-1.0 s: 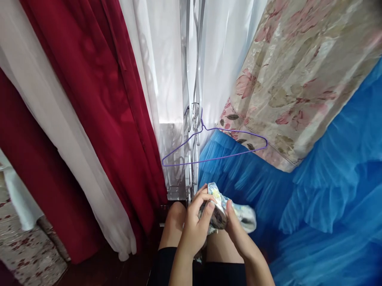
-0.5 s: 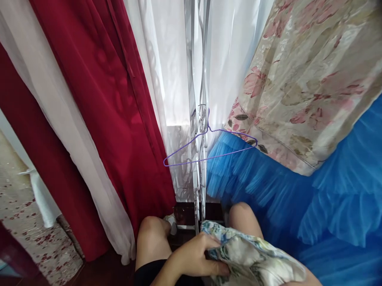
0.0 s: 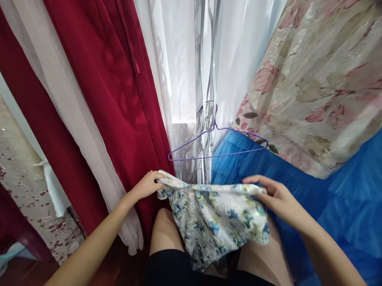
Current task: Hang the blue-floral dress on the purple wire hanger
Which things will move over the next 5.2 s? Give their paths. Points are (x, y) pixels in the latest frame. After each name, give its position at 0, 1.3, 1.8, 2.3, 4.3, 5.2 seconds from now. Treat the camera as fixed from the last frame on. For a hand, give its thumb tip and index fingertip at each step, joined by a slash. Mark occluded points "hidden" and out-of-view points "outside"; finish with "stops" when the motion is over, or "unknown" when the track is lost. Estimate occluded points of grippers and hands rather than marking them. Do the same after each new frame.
blue-floral white dress: (215, 218) (209, 192) (229, 199) (215, 203) (185, 205) (199, 204)
purple wire hanger: (216, 141) (216, 134) (216, 134) (213, 135) (205, 140) (207, 140)
left hand: (167, 183)/(168, 186) (170, 145)/(177, 147) (184, 140)/(182, 150) (163, 149)/(165, 156) (161, 203)/(171, 193) (171, 203)/(168, 204)
right hand: (250, 193)/(245, 184) (248, 162)/(256, 143) unknown

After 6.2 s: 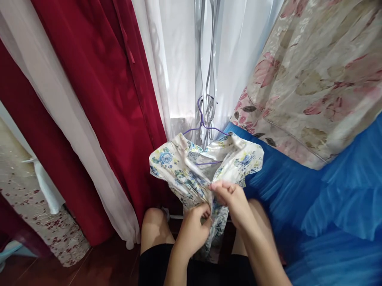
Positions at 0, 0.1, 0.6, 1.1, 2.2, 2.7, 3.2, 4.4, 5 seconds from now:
blue-floral white dress: (203, 184) (206, 179) (212, 182) (202, 181) (215, 226) (247, 247) (224, 193) (200, 190) (213, 181)
purple wire hanger: (204, 135) (204, 135) (204, 135) (204, 135) (204, 135) (204, 135) (204, 135) (200, 127) (179, 125)
left hand: (214, 220)/(215, 222) (221, 230)/(225, 232) (200, 184)/(203, 177) (167, 129)/(170, 132) (216, 197)/(216, 195) (222, 256)/(219, 235) (190, 189)/(192, 188) (160, 133)/(160, 138) (174, 129)/(173, 134)
right hand: (211, 182)/(212, 191) (214, 160)/(216, 168) (218, 152)/(217, 161) (208, 169)/(214, 176) (208, 220)/(205, 196) (267, 238)/(282, 249) (243, 127)/(238, 133) unknown

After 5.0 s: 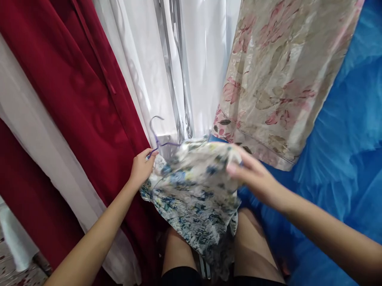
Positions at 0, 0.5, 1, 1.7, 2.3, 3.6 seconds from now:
blue-floral white dress: (197, 199) (118, 266) (189, 199) (206, 214) (201, 209) (206, 197)
purple wire hanger: (162, 146) (130, 205) (206, 143) (197, 152) stops
left hand: (157, 150)/(158, 155) (179, 154)/(194, 169) (148, 219)/(168, 206) (220, 257)/(214, 236) (224, 252)/(214, 230) (216, 244)/(218, 254)
right hand: (225, 164)/(212, 144) (208, 217)/(196, 176) (237, 177)/(239, 156) (243, 214)/(243, 210) (206, 230)/(213, 236) (219, 236)/(221, 248)

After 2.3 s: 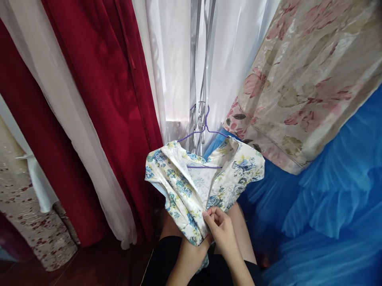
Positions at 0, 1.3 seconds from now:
blue-floral white dress: (200, 195) (207, 185)
left hand: (215, 234)/(209, 215) (210, 226)/(210, 234)
right hand: (203, 213)/(207, 219) (215, 219)/(214, 230)

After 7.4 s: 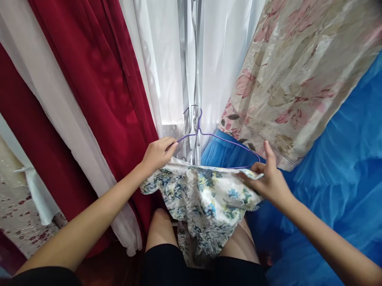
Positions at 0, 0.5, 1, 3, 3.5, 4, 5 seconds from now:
blue-floral white dress: (202, 203) (218, 192) (201, 194) hidden hidden (180, 197) (183, 194)
purple wire hanger: (203, 147) (200, 136) (199, 136) hidden hidden (191, 144) (192, 144)
left hand: (177, 145)/(178, 147) (165, 143)/(165, 147) (157, 152)/(161, 157) unknown

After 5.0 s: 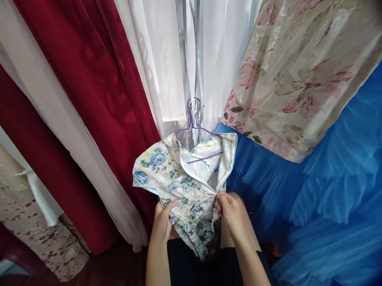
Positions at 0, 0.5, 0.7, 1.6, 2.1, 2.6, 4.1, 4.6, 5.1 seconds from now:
blue-floral white dress: (188, 191) (198, 185) (196, 178) (196, 182) (187, 180) (205, 202) (212, 189) (202, 188) (195, 184)
purple wire hanger: (196, 139) (196, 139) (196, 139) (196, 139) (196, 139) (196, 139) (196, 139) (187, 140) (189, 132)
left hand: (177, 200)/(172, 191) (190, 200)/(188, 196) (206, 207)/(206, 205) (187, 175)/(186, 165) (137, 132)/(142, 135) (167, 185)/(170, 186) (186, 180)/(185, 189) (155, 182)/(153, 181) (158, 131)/(157, 129)
right hand: (218, 192)/(220, 205) (213, 197)/(218, 209) (203, 204)/(208, 215) (194, 150)/(197, 157) (191, 163)/(195, 169) (224, 200)/(226, 206) (230, 133)/(229, 135) (221, 142)/(218, 142) (221, 142)/(216, 146)

